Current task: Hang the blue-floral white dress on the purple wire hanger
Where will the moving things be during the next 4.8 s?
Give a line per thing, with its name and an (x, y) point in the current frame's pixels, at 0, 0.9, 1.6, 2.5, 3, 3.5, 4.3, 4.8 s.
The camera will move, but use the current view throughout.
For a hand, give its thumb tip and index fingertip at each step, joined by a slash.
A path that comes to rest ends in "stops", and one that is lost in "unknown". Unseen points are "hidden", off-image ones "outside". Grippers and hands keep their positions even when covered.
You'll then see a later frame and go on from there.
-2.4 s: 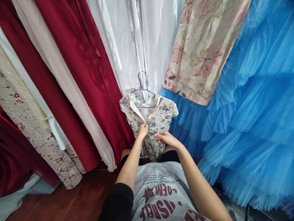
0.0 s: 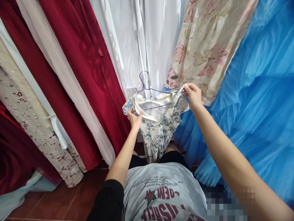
blue-floral white dress: (155, 129) (150, 145) (161, 154) (169, 149) (165, 128) (152, 129) (151, 125) (153, 121)
purple wire hanger: (146, 95) (146, 95) (146, 95) (146, 95) (146, 95) (146, 95) (146, 95) (138, 90)
left hand: (145, 112)/(136, 110) (136, 116)/(137, 120) (161, 133)/(163, 120) unknown
right hand: (183, 85)/(183, 88) (158, 126)/(158, 126) (152, 126)/(152, 126) (163, 133)/(152, 131) (183, 95)/(180, 94) (162, 93)/(166, 95) (164, 95)/(165, 97) (166, 82)/(168, 84)

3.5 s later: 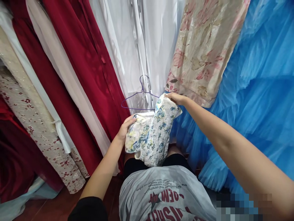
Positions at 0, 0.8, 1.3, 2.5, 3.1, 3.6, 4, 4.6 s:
blue-floral white dress: (154, 132) (153, 128) (155, 124) (153, 126) (153, 131) (154, 132) (154, 130) (158, 127)
purple wire hanger: (145, 97) (145, 97) (140, 94) (150, 97) stops
left hand: (137, 118)/(141, 116) (128, 98)/(128, 97) (132, 101)/(129, 105) (129, 110)/(134, 110) (135, 123)/(133, 122) (143, 131)/(141, 129) (144, 132)/(139, 129) (159, 141)/(157, 142)
right hand: (163, 96)/(166, 98) (164, 98)/(166, 100) (166, 86)/(168, 88) (182, 95)/(181, 100) (180, 94)/(179, 99) (165, 123)/(164, 125) (150, 137)/(153, 141) (155, 137)/(156, 143)

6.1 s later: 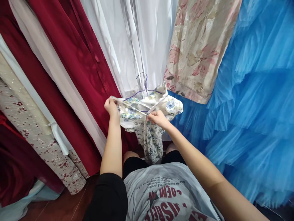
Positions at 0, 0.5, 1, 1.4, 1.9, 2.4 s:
blue-floral white dress: (149, 125) (158, 134) (154, 146) (171, 137) (155, 125) (156, 124)
left hand: (111, 98)/(114, 99) (139, 123)/(139, 125) (156, 124)/(158, 123) (158, 140)/(156, 142) (140, 120)/(140, 119) (126, 128)/(125, 128)
right hand: (147, 117)/(147, 122) (180, 119)/(177, 122) (156, 121)/(145, 127) (178, 116)/(180, 118) (161, 92)/(163, 94) (164, 90)/(164, 91)

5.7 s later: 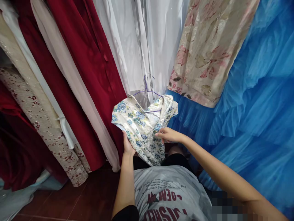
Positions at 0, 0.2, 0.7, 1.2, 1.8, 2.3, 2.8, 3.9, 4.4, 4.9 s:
blue-floral white dress: (146, 130) (147, 129) (149, 127) (148, 127) (151, 128) (150, 126) (153, 125) (162, 146) (168, 130) (159, 129)
left hand: (132, 129)/(136, 127) (142, 132)/(139, 127) (154, 138)/(147, 127) (157, 140)/(156, 144) (155, 128)/(155, 127) (148, 91)/(149, 94) (117, 108)/(117, 110) (161, 129)/(166, 137) (156, 139)/(150, 139) (153, 125)/(155, 126)
right hand: (156, 138)/(159, 140) (149, 134)/(154, 137) (154, 133)/(155, 137) (148, 108)/(149, 109) (150, 93)/(150, 95) (152, 101)/(151, 104) (154, 114)/(153, 117) (167, 127)/(165, 130) (182, 104)/(188, 103) (155, 99)/(159, 100)

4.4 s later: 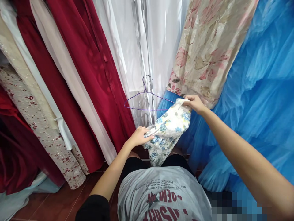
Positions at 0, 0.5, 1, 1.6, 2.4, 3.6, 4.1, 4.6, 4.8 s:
blue-floral white dress: (168, 130) (159, 130) (158, 126) (152, 128) (157, 126) (141, 140) (149, 127) (150, 133) (152, 132)
left hand: (156, 139)/(149, 139) (153, 125)/(155, 126) (127, 127)/(124, 126) (129, 98)/(126, 90) (137, 101)/(136, 103) unknown
right hand: (182, 104)/(188, 103) (155, 100)/(159, 100) (159, 101)/(162, 100) (166, 101)/(168, 105) (181, 85)/(180, 89) (169, 118)/(169, 105) (165, 106)/(169, 94) (169, 112)/(169, 99) (162, 126)/(157, 122)

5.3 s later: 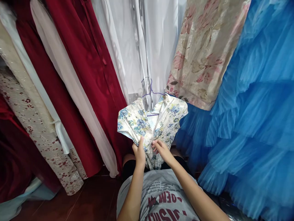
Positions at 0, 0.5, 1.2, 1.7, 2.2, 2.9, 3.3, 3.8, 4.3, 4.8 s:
blue-floral white dress: (152, 133) (152, 131) (150, 133) (155, 131) (151, 130) (152, 132) (153, 132) (154, 127) (162, 129) (170, 134)
left hand: (142, 137)/(141, 135) (145, 139)/(143, 136) (137, 140)/(131, 136) (156, 148)/(156, 144) (158, 151)/(159, 152) (149, 119)/(152, 110) (154, 108)/(156, 109) (121, 102)/(123, 102) unknown
right hand: (152, 141)/(154, 144) (153, 140)/(154, 146) (157, 142)/(157, 148) (156, 146)/(155, 151) (157, 122)/(155, 126) (155, 108)/(153, 112) (156, 110)/(154, 114) (155, 118)/(154, 122) (167, 119)/(172, 122) (176, 116)/(174, 118)

